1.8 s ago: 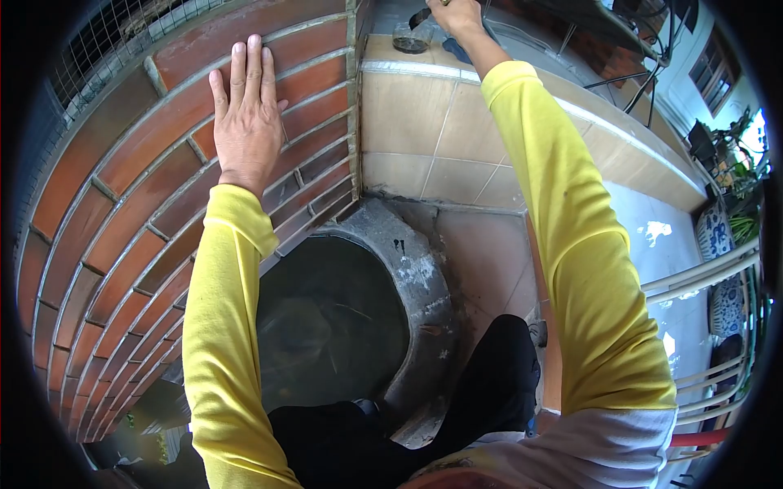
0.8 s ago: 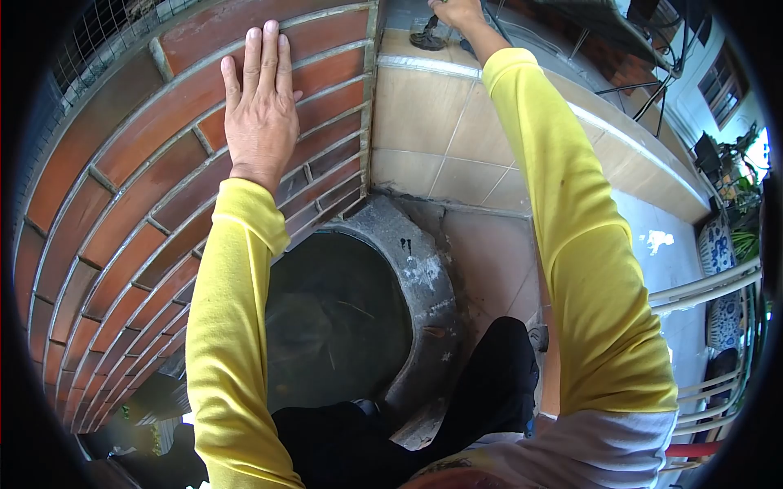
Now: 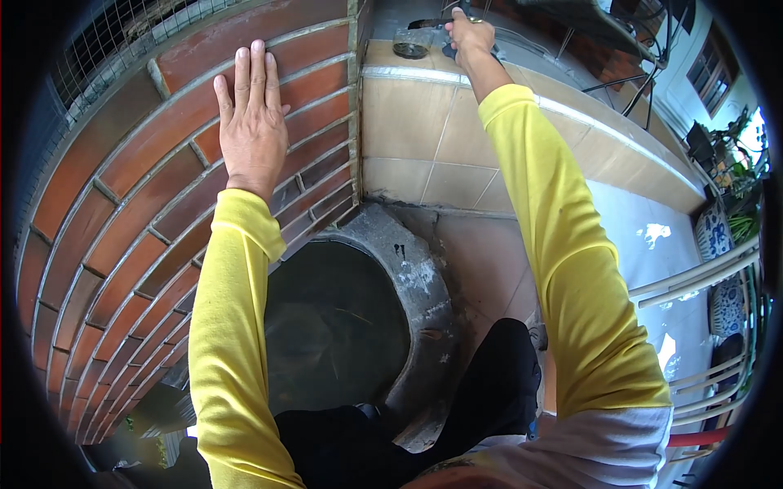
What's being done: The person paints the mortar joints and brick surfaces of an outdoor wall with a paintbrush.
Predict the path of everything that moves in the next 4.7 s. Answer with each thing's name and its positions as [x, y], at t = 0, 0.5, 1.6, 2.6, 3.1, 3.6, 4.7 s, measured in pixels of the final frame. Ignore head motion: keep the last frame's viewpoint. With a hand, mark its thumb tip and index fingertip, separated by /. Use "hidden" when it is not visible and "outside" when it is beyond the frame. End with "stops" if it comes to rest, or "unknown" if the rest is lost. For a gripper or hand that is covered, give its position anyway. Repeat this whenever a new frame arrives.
paintbrush with black bristles: [440, 21] [444, 24] [298, 29] [268, 50] [345, 29] [427, 39] [85, 205]
right hand: [452, 11]/[452, 24] [472, 23]/[464, 28] [306, 42]/[309, 31] [270, 58]/[276, 39] [335, 37]/[342, 22] [409, 38]/[410, 32] [95, 210]/[99, 193]

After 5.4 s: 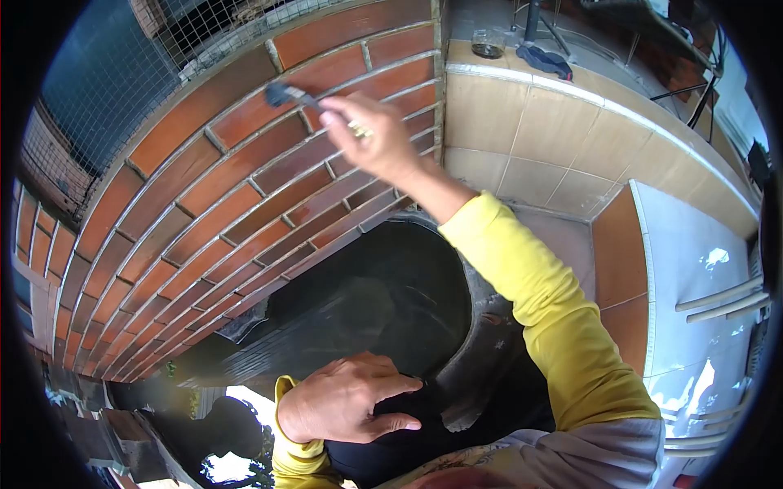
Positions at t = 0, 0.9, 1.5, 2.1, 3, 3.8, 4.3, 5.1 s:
paintbrush with black bristles: [318, 106] [452, 79] [469, 69] [450, 80] [377, 122] [349, 125] [321, 170] [236, 176]
left hand: [416, 428]/[416, 389] [410, 432]/[413, 392] [398, 441]/[401, 400] [400, 440]/[399, 401] [420, 429]/[421, 391] [416, 429]/[416, 391] [421, 431]/[424, 389] [416, 434]/[417, 393]
right hand: [337, 115]/[336, 99] [444, 80]/[447, 70] [454, 74]/[455, 67] [445, 88]/[445, 79] [373, 142]/[376, 124] [365, 135]/[361, 121] [339, 180]/[336, 162] [239, 192]/[234, 171]

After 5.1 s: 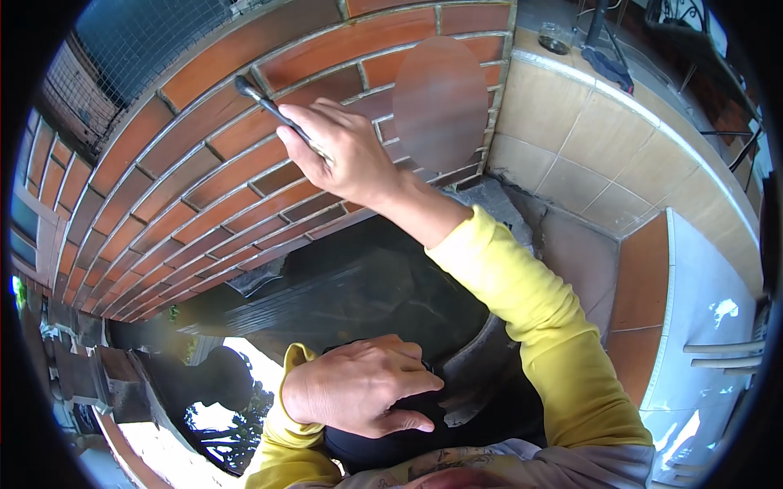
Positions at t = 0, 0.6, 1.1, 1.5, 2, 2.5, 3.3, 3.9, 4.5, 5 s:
paintbrush with black bristles: [281, 116] [258, 115] [277, 112] [476, 50] [525, 67] [435, 72] [510, 51] [458, 91] [435, 99] [376, 133]
right hand: [283, 134]/[281, 111] [268, 131]/[270, 111] [296, 120]/[298, 103] [456, 72]/[464, 60] [511, 73]/[513, 65] [450, 79]/[443, 71] [528, 55]/[517, 54] [464, 103]/[463, 90] [439, 113]/[437, 98] [379, 134]/[374, 123]

